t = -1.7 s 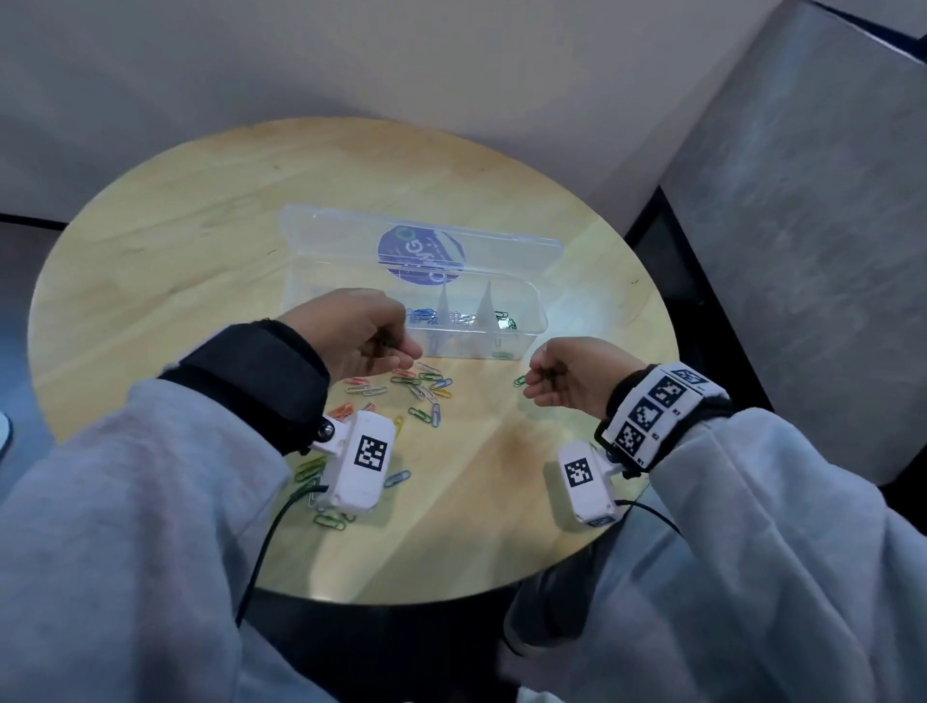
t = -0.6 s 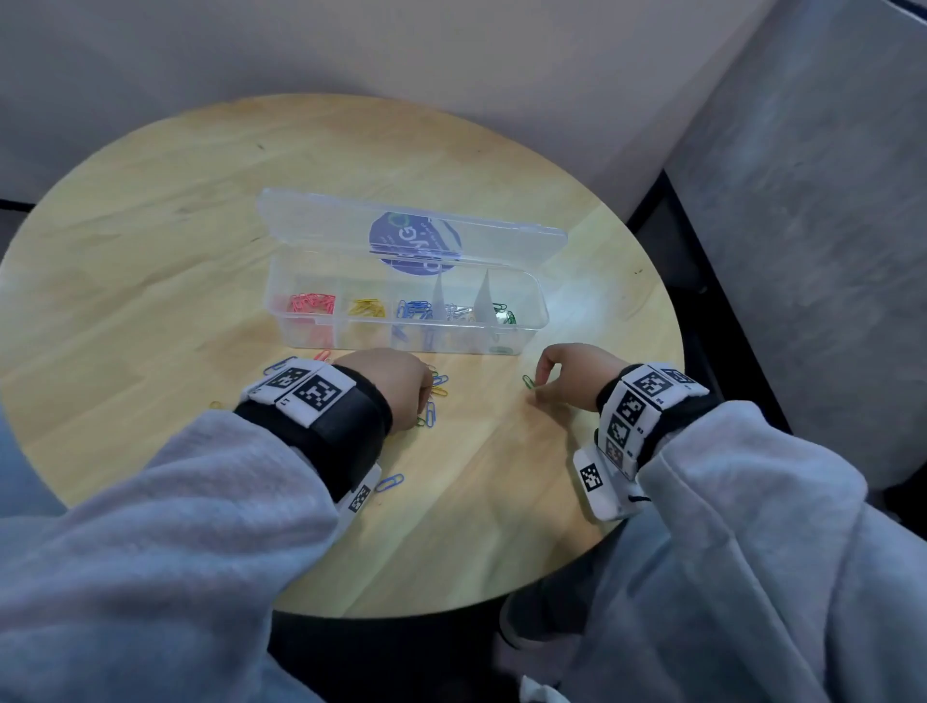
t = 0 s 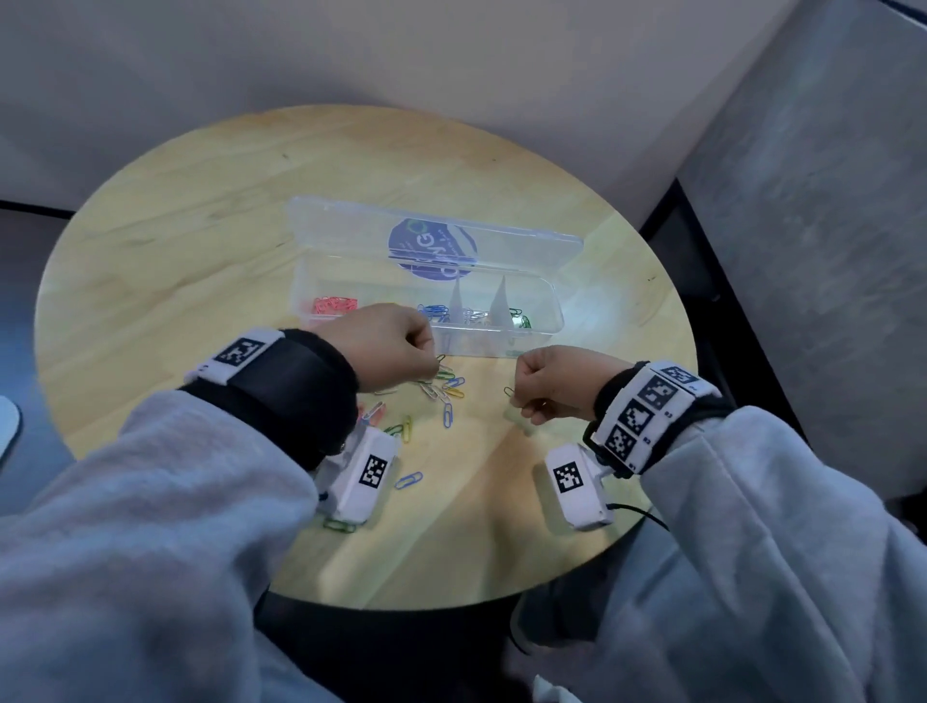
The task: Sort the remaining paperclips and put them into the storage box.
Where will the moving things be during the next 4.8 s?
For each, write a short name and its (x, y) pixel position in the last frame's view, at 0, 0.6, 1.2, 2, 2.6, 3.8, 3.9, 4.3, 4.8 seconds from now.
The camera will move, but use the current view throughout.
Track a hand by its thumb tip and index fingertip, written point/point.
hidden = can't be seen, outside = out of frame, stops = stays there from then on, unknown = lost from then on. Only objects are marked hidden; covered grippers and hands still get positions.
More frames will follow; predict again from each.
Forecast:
bunch of green paperclips: (439, 358) (354, 308) hidden hidden (311, 331) hidden hidden hidden (300, 366)
bunch of green paperclips: (510, 391) (498, 403) hidden hidden (469, 392) hidden hidden hidden (448, 407)
left hand: (432, 366)/(423, 365) (345, 309)/(372, 289) (370, 386)/(378, 393) (388, 422)/(386, 421) (332, 317)/(326, 315) (361, 449)/(384, 444) (366, 444)/(376, 443) (374, 420)/(368, 420) (323, 357)/(319, 349)
right hand: (518, 400)/(527, 389) (491, 389)/(478, 387) (463, 386)/(444, 373) (457, 390)/(449, 392) (461, 379)/(462, 371) (435, 397)/(427, 388) (437, 399)/(429, 392) (432, 415)/(430, 407) (431, 403)/(434, 392)

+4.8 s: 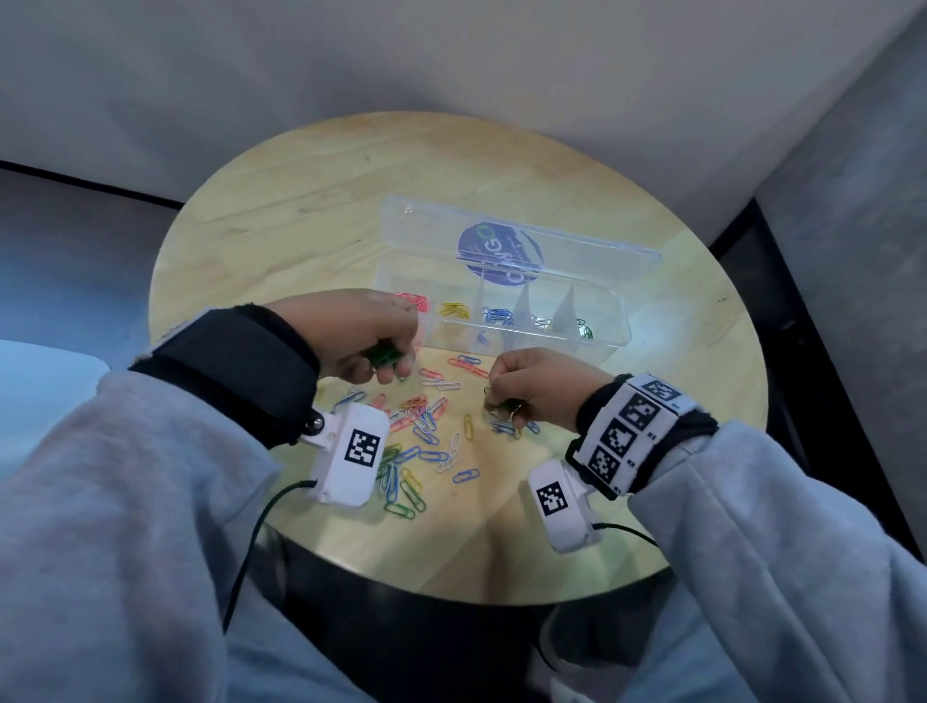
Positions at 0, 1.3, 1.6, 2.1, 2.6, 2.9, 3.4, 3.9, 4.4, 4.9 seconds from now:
bunch of green paperclips: (513, 407) hidden hidden hidden hidden hidden (519, 444) (511, 430) (503, 415) (495, 399)
green paperclip: hidden hidden hidden (392, 503) (418, 504) (490, 494) (490, 494) (482, 495) hidden hidden
left hand: (401, 347)/(401, 339) (374, 461)/(379, 447) (375, 457)/(377, 435) (374, 456)/(377, 440) (371, 450)/(380, 437) (381, 452)/(384, 439) (389, 454)/(385, 445) (375, 450)/(377, 443) (374, 447)/(374, 445) (430, 388)/(418, 394)
right hand: (493, 402)/(499, 392) (401, 498)/(412, 475) (399, 493)/(404, 476) (402, 503)/(392, 491) (427, 502)/(431, 499) (445, 479)/(451, 477) (502, 441)/(474, 437) (487, 501)/(491, 486) (489, 489)/(491, 486) (494, 417)/(508, 409)

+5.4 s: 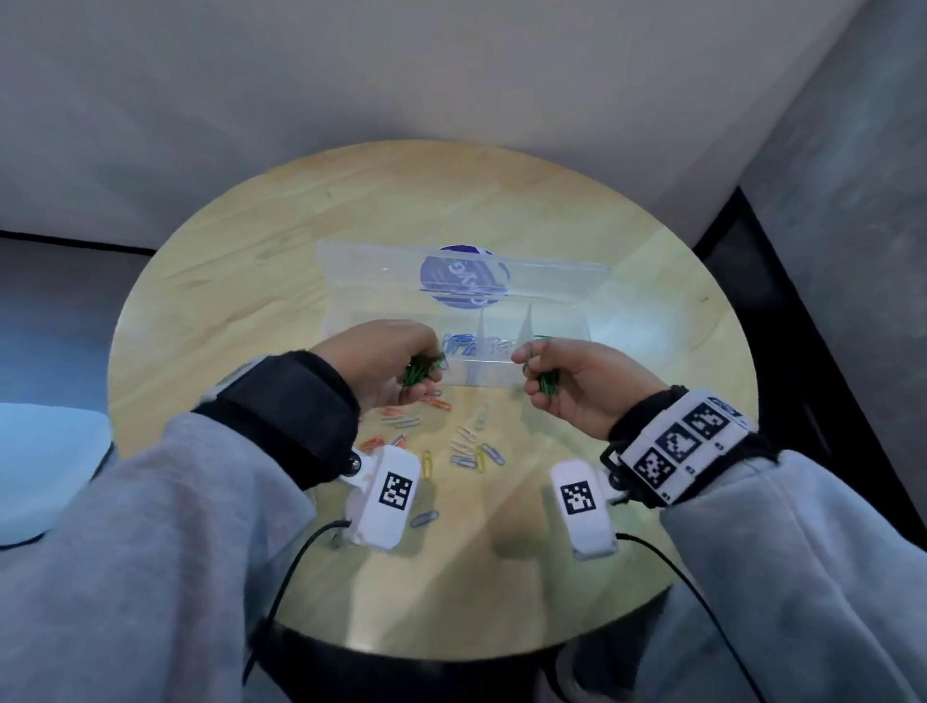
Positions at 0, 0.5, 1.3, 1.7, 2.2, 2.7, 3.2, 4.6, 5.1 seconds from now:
bunch of green paperclips: (419, 371) (526, 324) hidden hidden hidden hidden hidden hidden hidden
bunch of green paperclips: (547, 383) (598, 321) hidden hidden hidden hidden hidden hidden hidden
bunch of blue paperclips: hidden hidden hidden hidden hidden hidden (342, 425) hidden (295, 437)
bunch of blue paperclips: hidden hidden hidden hidden hidden hidden (480, 434) hidden (435, 454)
left hand: (434, 350)/(439, 358) (549, 302)/(550, 305) (448, 431)/(449, 421) (434, 505)/(424, 489) (423, 519)/(414, 508) (402, 447)/(404, 416) (350, 405)/(353, 419) (394, 483)/(383, 478) (320, 424)/(343, 417)
right hand: (532, 368)/(519, 360) (587, 296)/(578, 290) (507, 392)/(507, 398) (509, 456)/(498, 449) (506, 456)/(498, 453) (503, 451)/(490, 460) (486, 433)/(465, 428) (483, 477)/(478, 471) (443, 461)/(416, 479)

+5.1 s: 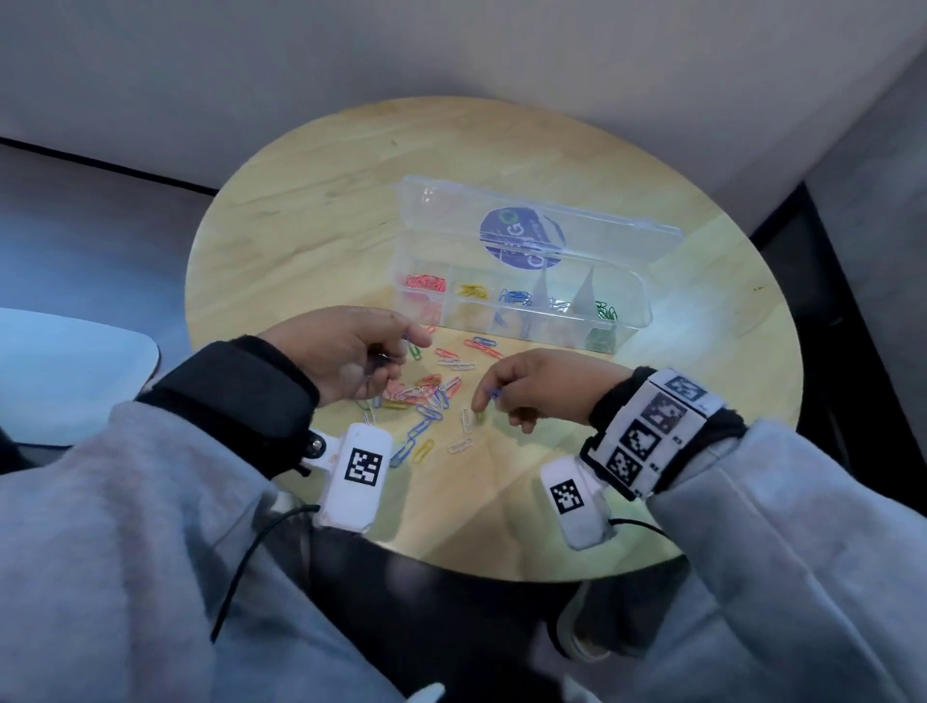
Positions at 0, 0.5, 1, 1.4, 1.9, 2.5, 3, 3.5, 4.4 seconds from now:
bunch of blue paperclips: (377, 357) hidden hidden hidden hidden (396, 305) (388, 340) (394, 361) (417, 356)
bunch of blue paperclips: (497, 393) (467, 400) (438, 406) (457, 397) (480, 387) (510, 373) hidden hidden (523, 380)
left hand: (397, 350)/(424, 343) (397, 371)/(391, 385) (406, 461)/(404, 446) (403, 441)/(405, 439) (429, 378)/(415, 376) (402, 283)/(431, 277) (396, 331)/(421, 302) (400, 345)/(433, 310) (431, 348)/(466, 337)
right hand: (503, 402)/(478, 414) (443, 419)/(434, 419) (442, 427)/(426, 424) (457, 431)/(448, 428) (484, 393)/(487, 383) (506, 357)/(495, 359) (443, 389)/(461, 388) (449, 394)/(453, 395) (495, 380)/(507, 363)

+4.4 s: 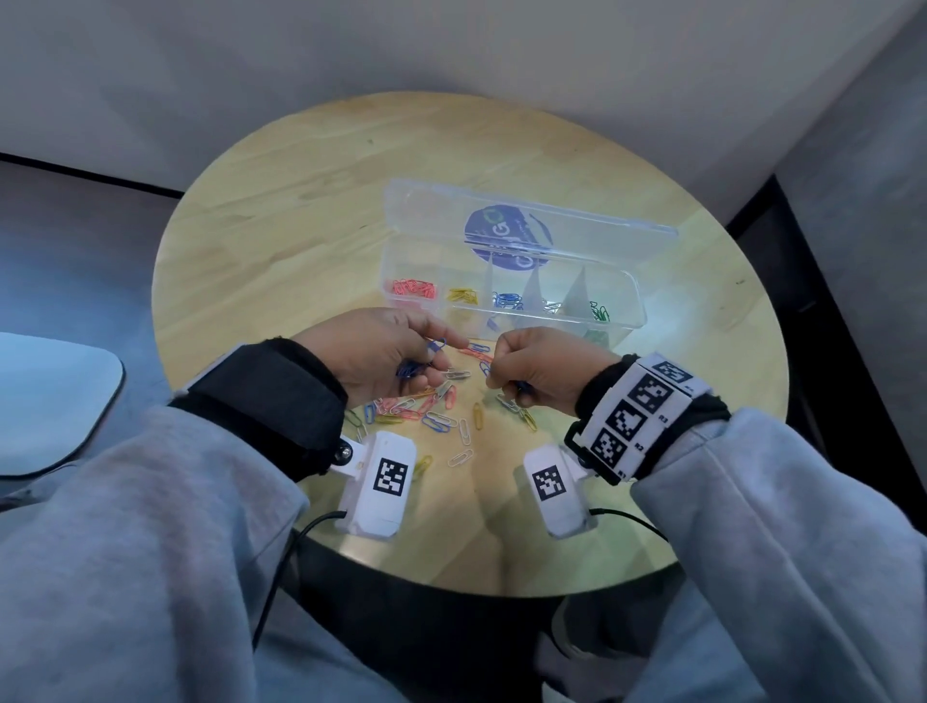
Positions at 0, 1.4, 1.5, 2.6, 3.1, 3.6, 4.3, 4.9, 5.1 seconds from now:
bunch of blue paperclips: (411, 368) hidden hidden hidden hidden (287, 298) hidden hidden hidden
bunch of blue paperclips: (523, 387) hidden hidden (495, 384) (502, 377) (466, 380) hidden hidden hidden
left hand: (425, 359)/(463, 346) (425, 409)/(438, 406) (425, 407)/(436, 409) (432, 425)/(428, 427) (399, 318)/(377, 318) (289, 270)/(289, 270) (369, 401)/(341, 372) (365, 414)/(346, 402) (359, 405)/(342, 400)
right hand: (493, 388)/(506, 371) (505, 369)/(497, 365) (501, 371)/(495, 366) (497, 392)/(510, 385) (475, 377)/(469, 356) (450, 362)/(436, 368) (382, 350)/(374, 331) (397, 374)/(399, 368) (406, 384)/(413, 383)

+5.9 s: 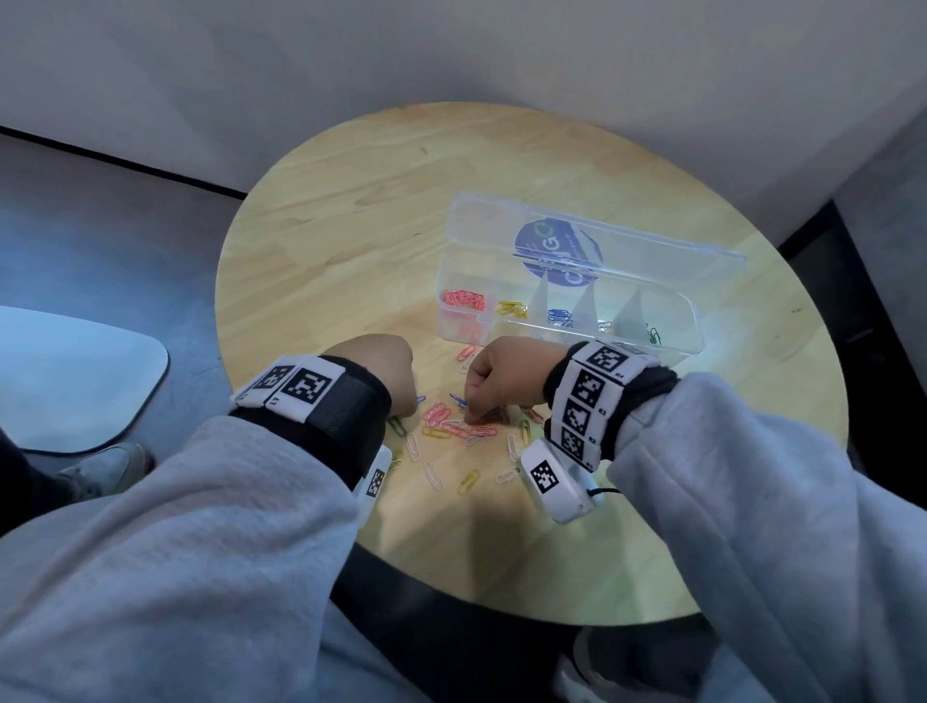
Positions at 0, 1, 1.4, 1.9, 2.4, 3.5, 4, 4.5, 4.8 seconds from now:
bunch of blue paperclips: hidden (566, 325) (572, 310) (562, 290) hidden hidden hidden hidden hidden
bunch of blue paperclips: (461, 401) (660, 377) (663, 328) hidden hidden hidden hidden hidden hidden
white paperclip: hidden hidden hidden hidden (600, 392) hidden (609, 415) (596, 430) hidden
left hand: (396, 396)/(394, 400) (571, 317)/(579, 316) (591, 298)/(598, 300) (587, 272)/(595, 279) (582, 336)/(595, 341) (566, 425)/(553, 413) (549, 419)/(551, 405) (507, 360)/(513, 361) (451, 389)/(456, 393)
right hand: (463, 417)/(479, 406) (647, 360)/(648, 353) (662, 299)/(631, 296) (635, 272)/(609, 274) (630, 356)/(616, 371) (615, 422)/(607, 422) (610, 416)/(596, 414) (594, 419)/(594, 418) (550, 456)/(552, 439)

